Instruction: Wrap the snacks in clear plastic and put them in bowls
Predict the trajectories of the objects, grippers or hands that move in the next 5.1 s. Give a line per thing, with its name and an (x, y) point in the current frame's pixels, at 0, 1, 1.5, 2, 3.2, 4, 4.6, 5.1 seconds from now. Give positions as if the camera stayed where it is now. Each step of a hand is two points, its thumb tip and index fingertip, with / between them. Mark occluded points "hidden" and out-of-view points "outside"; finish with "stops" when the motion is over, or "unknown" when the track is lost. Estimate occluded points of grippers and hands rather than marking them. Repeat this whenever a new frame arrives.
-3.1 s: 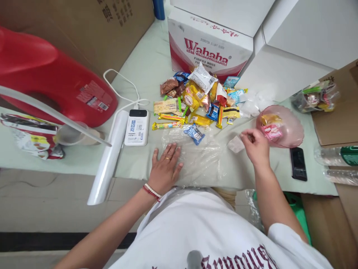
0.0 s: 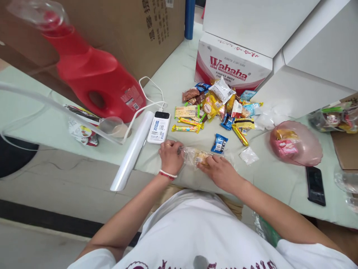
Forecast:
clear plastic sheet: (196, 157) (205, 155) (255, 156) (298, 158) (301, 156) stops
yellow snack packet: (200, 158) (205, 155) (256, 157) (298, 160) (301, 156) stops
clear plastic sheet: (248, 155) (248, 155) (248, 155) (248, 155) (223, 168) (218, 157) (208, 158) (220, 160)
left hand: (182, 150)/(182, 148) (203, 159)/(206, 154) (208, 179)/(214, 161) (183, 172)/(181, 162) (214, 166)/(208, 168) (214, 168)/(211, 169) (199, 142)/(194, 143) (207, 162)/(203, 161)
right hand: (209, 171)/(199, 164) (209, 157)/(205, 155) unknown

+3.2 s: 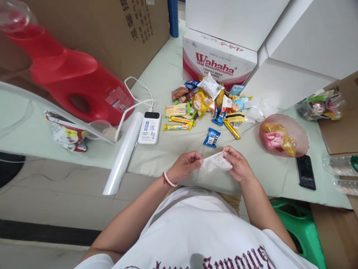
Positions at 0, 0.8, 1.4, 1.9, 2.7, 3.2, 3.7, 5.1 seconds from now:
clear plastic sheet: (215, 162) (210, 152) (200, 154) (212, 155) (214, 159) (214, 160) (196, 157) (201, 158)
left hand: (206, 160)/(200, 164) (207, 162)/(204, 164) (189, 138)/(185, 140) (200, 157)/(196, 158) (220, 186)/(216, 170) (215, 169)/(215, 172) (162, 168)/(161, 160) (178, 144)/(177, 135)
right hand: (223, 153)/(224, 155) (224, 147)/(222, 146) (225, 157)/(225, 159) (228, 164)/(228, 166) (226, 163)/(226, 166) (219, 163)/(222, 155) (224, 162)/(224, 164) (225, 142)/(224, 146)

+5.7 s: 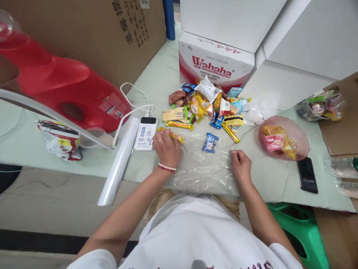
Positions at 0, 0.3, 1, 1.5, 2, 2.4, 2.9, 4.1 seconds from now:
clear plastic sheet: (202, 164) (208, 166) (205, 168) (205, 168) (205, 168) (205, 168) (201, 177) (198, 159)
yellow snack packet: (196, 108) (196, 108) (202, 156) (204, 161) (204, 162) (204, 162) (204, 162) (200, 159)
yellow snack packet: hidden (203, 103) (203, 103) (203, 103) (200, 101) (208, 115) (224, 136) (224, 136)
left hand: (175, 137)/(171, 132) (190, 166)/(194, 155) (186, 160)/(184, 141) (179, 167)/(187, 156) (171, 169)/(179, 158) (167, 180)/(184, 177) (177, 185)/(185, 175) (174, 153)/(174, 150)
right hand: (233, 151)/(231, 155) (233, 141)/(233, 137) (210, 161)/(208, 158) (205, 168)/(201, 159) (201, 107)/(206, 101) (213, 123)/(214, 114) (221, 197)/(217, 181) (204, 170)/(194, 167)

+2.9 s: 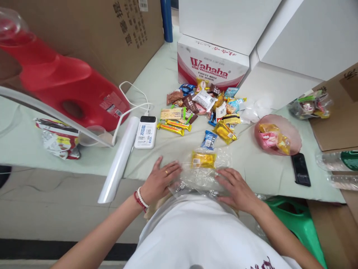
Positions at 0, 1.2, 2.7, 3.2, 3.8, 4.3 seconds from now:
clear plastic sheet: (201, 173) (197, 156) (258, 139) (267, 131) stops
yellow snack packet: (203, 160) (199, 157) (258, 139) (267, 131) stops
clear plastic sheet: hidden hidden hidden hidden (249, 106) (213, 159)
left hand: (177, 181)/(185, 172) (174, 150)/(174, 148) (200, 170)/(201, 156) (173, 166)/(172, 160) (172, 168)/(173, 169) (214, 156)/(211, 158)
right hand: (221, 192)/(217, 176) (204, 167)/(194, 164) (262, 142)/(266, 135) (272, 124)/(272, 124) (250, 99)/(251, 102) (220, 150)/(219, 151)

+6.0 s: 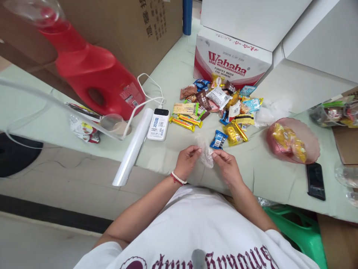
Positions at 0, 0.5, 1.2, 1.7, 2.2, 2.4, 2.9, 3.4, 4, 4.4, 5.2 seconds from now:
yellow snack packet: (233, 134) (233, 134) (233, 134) (233, 134) (233, 134) (233, 134) (233, 134) (233, 134) (233, 134) (240, 134) (206, 154)
clear plastic sheet: (206, 153) (209, 151) (213, 152) (209, 161) (201, 154) (203, 151) (213, 151) (205, 153) (208, 160) (209, 160) (203, 163)
left hand: (204, 149)/(202, 152) (195, 144)/(193, 146) (196, 139)/(196, 142) (201, 136)/(201, 140) (196, 148)/(193, 155) (195, 146)/(197, 152) (196, 148)/(198, 152) (185, 150)/(179, 145) (192, 177)/(196, 151) (192, 168)/(196, 151) (174, 179)/(186, 167)
right hand: (213, 154)/(211, 155) (228, 171)/(228, 176) (230, 144)/(230, 148) (216, 145)/(218, 143) (216, 144)/(215, 144) (217, 144)/(215, 143) (240, 136)/(238, 135) (231, 155)/(234, 155) (248, 153)/(248, 154) (241, 138)/(244, 133) (223, 191)/(218, 178)

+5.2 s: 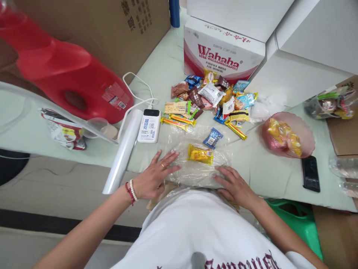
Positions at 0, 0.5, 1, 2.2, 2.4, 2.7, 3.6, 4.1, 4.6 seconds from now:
yellow snack packet: (200, 155) (200, 155) (199, 154) (197, 152) (210, 151) (297, 129) (295, 127) stops
clear plastic sheet: (199, 163) (203, 150) (196, 151) (197, 152) (210, 151) (297, 129) (295, 127) stops
clear plastic sheet: hidden hidden hidden hidden hidden hidden (254, 110) (214, 143) (211, 152)
left hand: (169, 182)/(181, 168) (176, 146)/(171, 142) (179, 143)/(172, 134) (198, 159)/(197, 144) (206, 173)/(208, 151) (203, 171)/(207, 152) (179, 160)/(178, 154) (209, 145)/(204, 146) (209, 157)/(204, 156)
right hand: (220, 191)/(214, 178) (222, 137)/(222, 134) (202, 149)/(196, 151) (198, 157)/(197, 149) (209, 159)/(209, 148) (300, 134)/(302, 124) (256, 111)/(257, 111) (226, 149)/(225, 149) (219, 158)/(218, 153)

